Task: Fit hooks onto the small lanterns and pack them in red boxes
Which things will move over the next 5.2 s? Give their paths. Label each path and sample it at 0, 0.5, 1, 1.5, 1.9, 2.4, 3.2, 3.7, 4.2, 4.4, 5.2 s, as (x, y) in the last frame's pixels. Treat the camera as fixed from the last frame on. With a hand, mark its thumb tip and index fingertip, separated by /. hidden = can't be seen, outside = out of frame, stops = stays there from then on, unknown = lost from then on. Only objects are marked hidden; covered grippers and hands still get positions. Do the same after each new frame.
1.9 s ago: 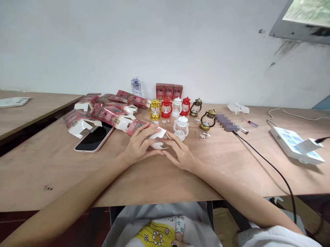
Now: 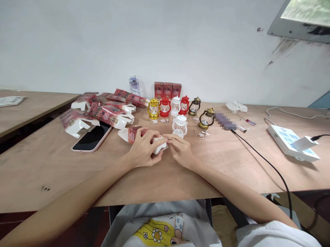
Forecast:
red cardboard lantern box: (143, 137) (151, 132) (153, 131) (148, 131) (148, 135) (144, 137) (145, 138) (158, 134) (158, 131) (158, 134) (162, 136)
left hand: (160, 150)/(166, 141) (162, 146)/(160, 147) (155, 141)/(161, 140) (163, 149)/(162, 133) (159, 145)/(159, 139) (159, 148)/(162, 144) (163, 151)/(166, 145) (166, 154)/(161, 126) (159, 140)/(153, 115) (161, 146)/(156, 118) (162, 145)/(148, 128)
right hand: (171, 144)/(162, 144) (171, 141)/(164, 146) (170, 139)/(163, 138) (167, 142)/(164, 137) (168, 144)/(174, 139) (163, 150)/(164, 142) (161, 149)/(167, 141) (163, 150)/(166, 138) (163, 154)/(157, 153) (167, 147)/(161, 137) (176, 132)/(180, 116)

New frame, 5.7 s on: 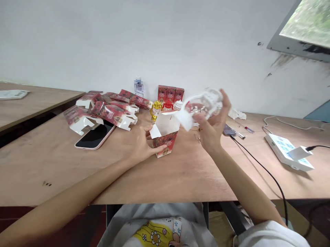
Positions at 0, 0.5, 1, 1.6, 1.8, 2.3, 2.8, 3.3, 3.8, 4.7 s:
small white lantern: (200, 108) (166, 119) (166, 121) (165, 120) (166, 118) (164, 121) (167, 129) (168, 137) hidden hidden
left hand: (165, 146)/(154, 130) (165, 145)/(153, 131) (165, 145)/(153, 130) (165, 145)/(152, 130) (164, 144)/(151, 130) (165, 143)/(152, 129) (164, 145)/(154, 126) (164, 151)/(162, 127) (163, 148)/(161, 129) (162, 146)/(156, 120)
right hand: (195, 113)/(224, 88) (163, 128)/(167, 110) (166, 122)/(167, 116) (165, 121)/(162, 109) (162, 121)/(163, 106) (161, 125)/(161, 113) (162, 129)/(162, 132) (174, 120)/(171, 115) (166, 131)/(158, 129) (162, 138)/(153, 129)

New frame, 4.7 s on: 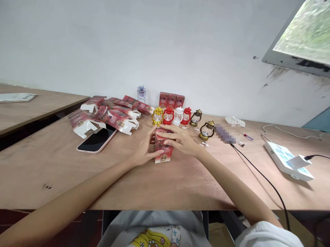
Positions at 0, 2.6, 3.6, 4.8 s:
red cardboard lantern box: (163, 145) (189, 104) stops
small black and gold lantern: (207, 130) (207, 130) (207, 130) (154, 135)
right hand: (163, 143)/(155, 134) (187, 107)/(188, 108) (204, 126)/(207, 118) (207, 139)/(206, 138)

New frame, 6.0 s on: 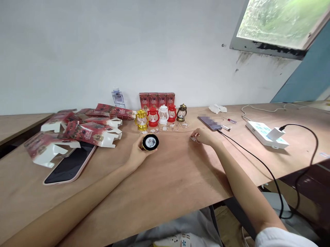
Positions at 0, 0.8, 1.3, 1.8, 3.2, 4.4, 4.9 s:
small black and gold lantern: (149, 143) (152, 145) (153, 145) (156, 149) stops
left hand: (159, 148)/(153, 136) (161, 153)/(158, 140) (161, 151)/(157, 139) (162, 155)/(161, 142) stops
right hand: (199, 139)/(192, 138) (198, 137)/(193, 136) (194, 133)/(191, 133) (160, 154)/(161, 156) (188, 129)/(187, 132) (183, 131)/(183, 132) (164, 152)/(159, 154)

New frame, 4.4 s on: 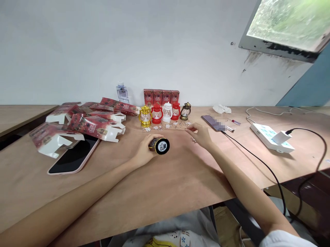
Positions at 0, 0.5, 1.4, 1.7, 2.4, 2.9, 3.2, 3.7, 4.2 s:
small white plastic base cover: (196, 140) (196, 140) (196, 140) (196, 140) (196, 140) (191, 140) (188, 140) (173, 141) (171, 148)
right hand: (186, 129)/(187, 130) (167, 148)/(162, 150) (167, 146)/(163, 151) (166, 148)/(162, 151) (162, 151)/(163, 139) (197, 142)/(194, 143) (190, 141)/(191, 145) (175, 139)/(175, 140) (172, 141)/(172, 138)

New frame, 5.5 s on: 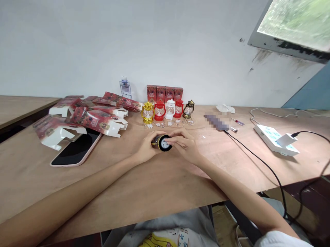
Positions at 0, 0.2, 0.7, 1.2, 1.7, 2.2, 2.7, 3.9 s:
right hand: (171, 142)/(165, 142) (171, 141)/(165, 141) (172, 142)/(174, 141) (169, 144)/(169, 144) (170, 141)/(165, 143) (169, 141)/(166, 144) (166, 144)/(169, 138) (167, 146)/(169, 141)

